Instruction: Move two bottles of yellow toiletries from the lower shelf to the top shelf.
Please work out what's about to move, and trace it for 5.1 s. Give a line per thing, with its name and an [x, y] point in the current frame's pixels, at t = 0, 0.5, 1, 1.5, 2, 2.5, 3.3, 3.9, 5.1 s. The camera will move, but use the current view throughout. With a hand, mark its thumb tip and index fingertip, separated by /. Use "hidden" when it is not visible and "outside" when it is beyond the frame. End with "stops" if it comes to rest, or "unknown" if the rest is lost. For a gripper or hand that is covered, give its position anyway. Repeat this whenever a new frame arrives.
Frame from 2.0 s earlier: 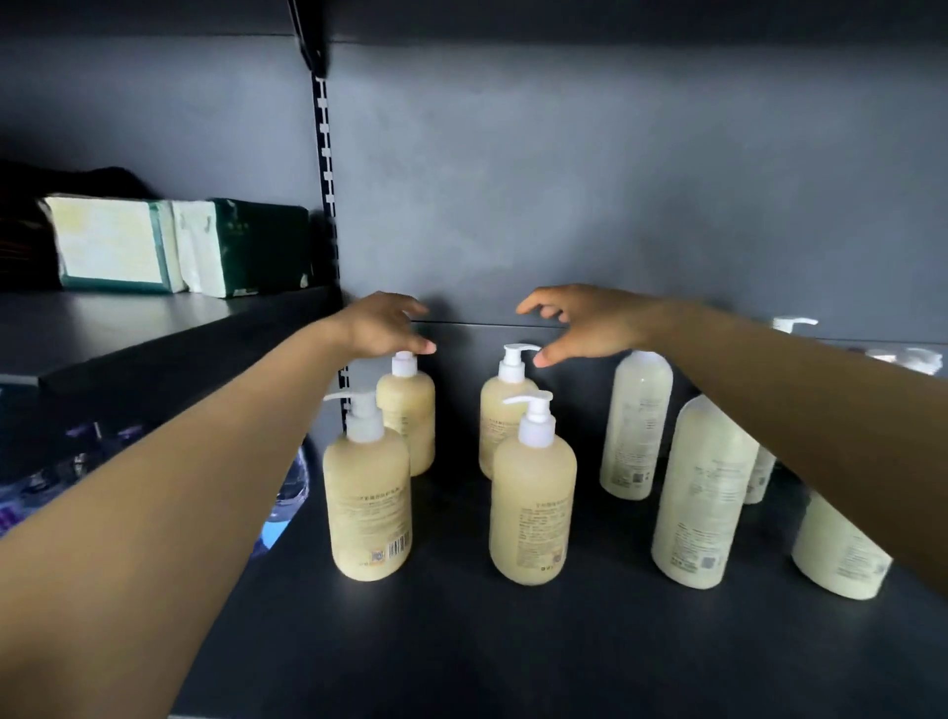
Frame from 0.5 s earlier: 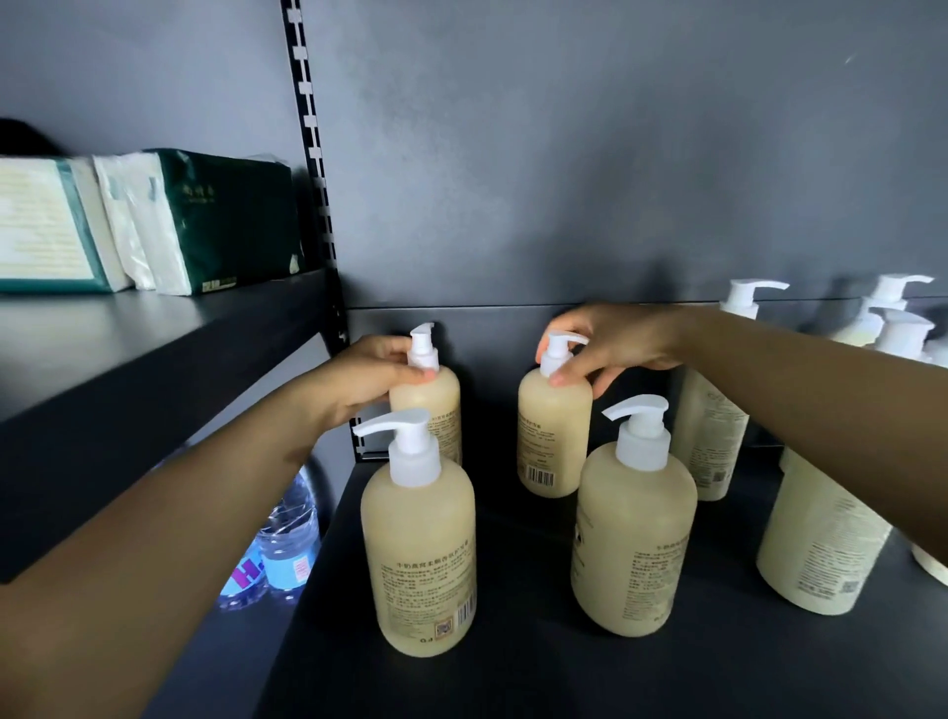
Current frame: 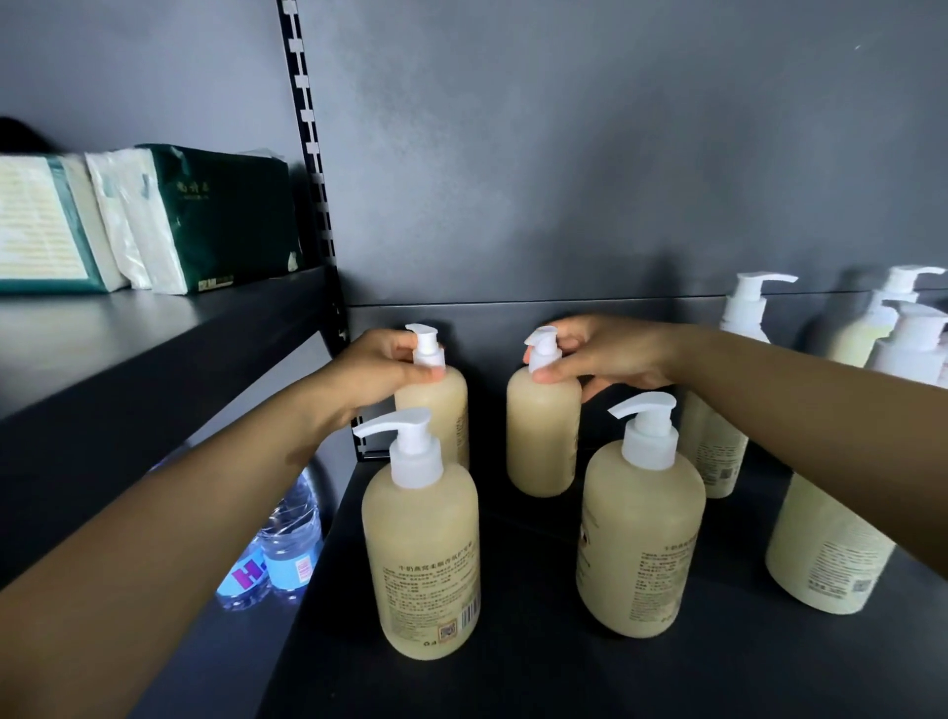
squat yellow pump bottle: [542, 424] [522, 422] [516, 417] [514, 415] [515, 414] [508, 400] stops
squat yellow pump bottle: [640, 534] [640, 534] [640, 534] [640, 534] [640, 534] [640, 534] [640, 534] [626, 541] [591, 542]
left hand: [443, 379]/[450, 358] [455, 416]/[456, 368] [445, 407]/[439, 360] [446, 407]/[438, 361] [434, 397]/[410, 365] [393, 420]/[389, 355] [349, 534]/[371, 409] [445, 548]/[437, 471] [461, 546]/[447, 463]
right hand: [529, 378]/[514, 353] [507, 413]/[504, 347] [501, 405]/[502, 348] [497, 405]/[504, 353] [524, 392]/[524, 351] [537, 363]/[547, 329] [605, 465]/[594, 390] [614, 557]/[597, 433] [602, 577]/[568, 474]

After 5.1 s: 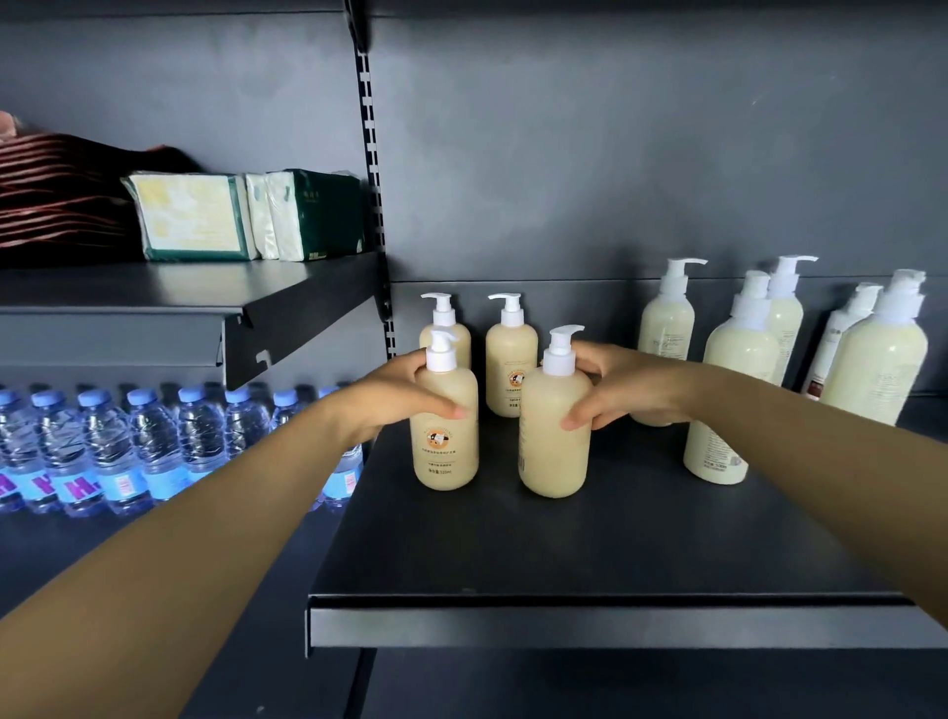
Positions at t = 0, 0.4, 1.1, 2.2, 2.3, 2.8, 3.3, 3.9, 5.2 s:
squat yellow pump bottle: [444, 422] [439, 411] [437, 403] [440, 402] [440, 401] [458, 426] stops
squat yellow pump bottle: [554, 426] [529, 420] [525, 405] stops
left hand: [470, 419]/[462, 375] [459, 405]/[451, 365] [461, 396]/[445, 359] [463, 397]/[445, 355] [461, 396]/[445, 357] [476, 440]/[434, 370] [670, 433]/[598, 347] [722, 266]/[671, 220] [680, 300]/[686, 284]
right hand: [555, 432]/[539, 378] [517, 418]/[509, 364] [509, 401]/[513, 344] [496, 395]/[527, 352] [497, 394]/[526, 351] [598, 437]/[591, 368] [830, 457]/[760, 346] [904, 244]/[868, 184] [785, 301]/[765, 292]

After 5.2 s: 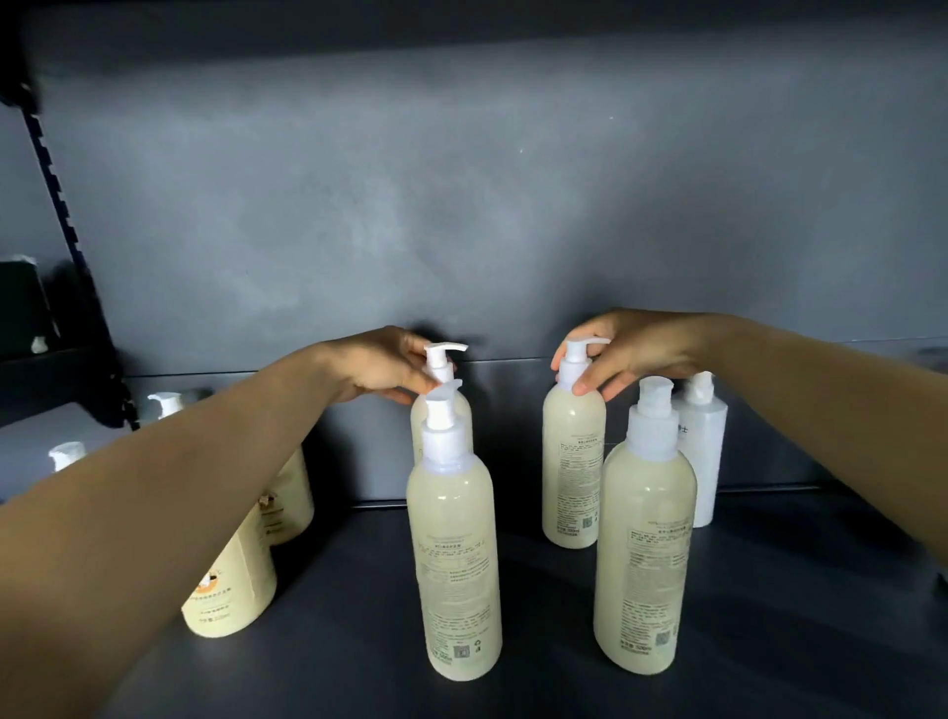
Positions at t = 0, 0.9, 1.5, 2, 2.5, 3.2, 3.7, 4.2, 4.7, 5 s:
tall pale yellow pump bottle: [440, 437] [344, 470] [333, 468] [333, 465] [337, 462] [344, 459] [346, 460] [337, 461] [307, 458] [307, 458]
tall pale yellow pump bottle: [573, 458] [418, 463] [403, 470] [394, 471] [402, 466] [396, 462] [397, 465] [411, 464] stops
left hand: [449, 396]/[463, 373] [353, 395]/[355, 381] [357, 400]/[330, 394] [349, 400]/[335, 386] [359, 400]/[347, 376] [376, 391]/[343, 380] [374, 392]/[350, 378] [357, 410]/[331, 390] [361, 423]/[386, 310] [431, 508]/[402, 381]
right hand: [578, 395]/[567, 378] [439, 397]/[436, 383] [427, 394]/[424, 378] [417, 432]/[393, 366] [411, 422]/[398, 354] [406, 412]/[400, 357] [411, 418]/[408, 372] [445, 409]/[460, 386] [566, 411]/[547, 334] [683, 490]/[624, 363]

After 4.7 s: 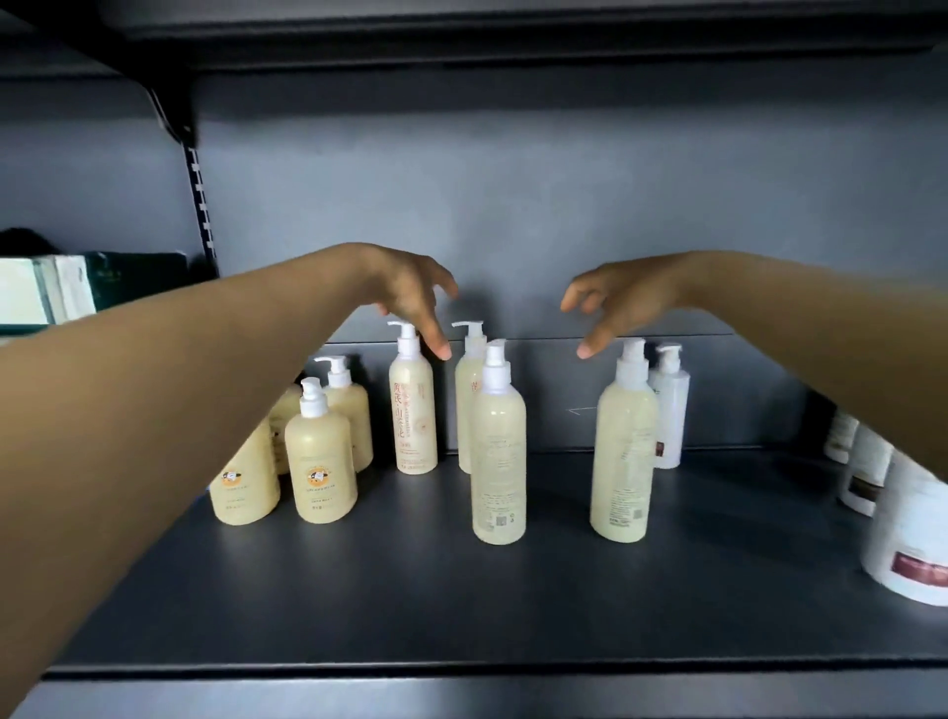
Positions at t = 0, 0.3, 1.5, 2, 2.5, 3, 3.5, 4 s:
tall pale yellow pump bottle: [499, 460] [499, 460] [413, 456] [399, 452] [393, 454] [397, 449] stops
tall pale yellow pump bottle: [624, 457] [624, 457] [540, 453] [490, 453] [500, 458] [491, 452] [485, 445] [483, 445]
left hand: [450, 355]/[456, 291] [494, 403]/[468, 336] [426, 430]/[408, 403] [412, 426]/[395, 389] [409, 424]/[398, 390] [407, 427]/[393, 388] [406, 427]/[393, 394] [408, 429]/[393, 396]
right hand: [575, 351]/[563, 309] [644, 394]/[612, 326] [532, 431]/[521, 394] [477, 437]/[468, 396] [495, 441]/[485, 399] [478, 440]/[475, 386] stops

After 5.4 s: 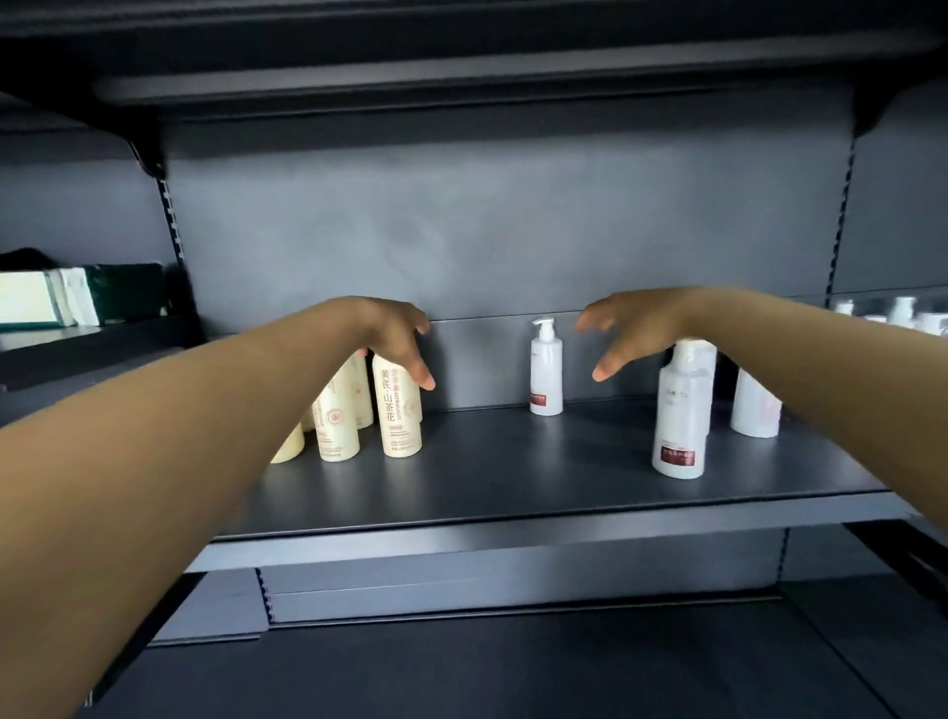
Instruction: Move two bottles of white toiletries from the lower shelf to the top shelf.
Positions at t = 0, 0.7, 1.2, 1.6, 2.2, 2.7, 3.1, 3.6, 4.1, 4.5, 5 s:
white pump bottle with red label: [547, 374] [547, 374] [547, 374] [547, 373] [511, 375] [458, 383] stops
white pump bottle with red label: [683, 418] [683, 418] [683, 418] [682, 416] [617, 391] [514, 375] stops
left hand: [434, 384]/[426, 326] [526, 370]/[507, 321] [565, 368]/[534, 335] [560, 365]/[540, 351] [528, 363]/[510, 358] [476, 367]/[444, 360] [478, 360]/[457, 350] [473, 356]/[457, 347] [471, 358]/[459, 347] [471, 361]/[460, 350] [473, 358]/[452, 349]
right hand: [593, 375]/[575, 327] [689, 376]/[661, 331] [695, 383]/[664, 353] [691, 388]/[659, 363] [624, 367]/[608, 351] [517, 357]/[507, 341] [500, 357]/[499, 333] [507, 357]/[511, 342] [505, 355]/[508, 346] [500, 358]/[504, 346] [509, 356]/[513, 348]

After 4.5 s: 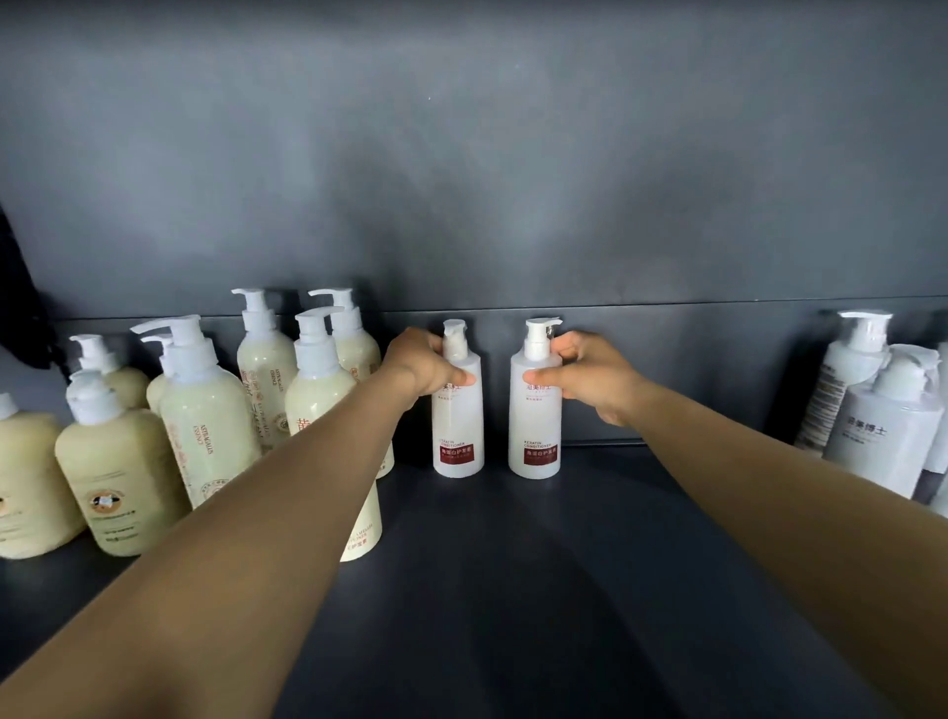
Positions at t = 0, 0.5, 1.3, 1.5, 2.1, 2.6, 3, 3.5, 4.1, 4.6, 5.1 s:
white pump bottle with red label: [458, 411] [457, 410] [457, 391] stops
white pump bottle with red label: [880, 436] [880, 436] [880, 436] [880, 436] [880, 436] [880, 436] [886, 469] [843, 476] [467, 492] [453, 488] [453, 491]
white pump bottle with red label: outside outside outside outside outside outside outside outside [606, 481] [582, 484] [568, 486]
left hand: [474, 383]/[458, 360] [478, 379]/[445, 358] [654, 452]/[592, 347] [721, 477]/[643, 363] outside/[844, 351] [927, 460]/[820, 373] [925, 446]/[842, 399] [866, 454]/[824, 408] [496, 462]/[472, 411] [462, 479]/[457, 411] [470, 478]/[465, 409]
right hand: [522, 382]/[530, 361] [538, 381]/[544, 364] [860, 452]/[792, 353] outside/[869, 369] outside outside outside outside [613, 452]/[595, 381] [586, 482]/[562, 406] [552, 491]/[558, 421]

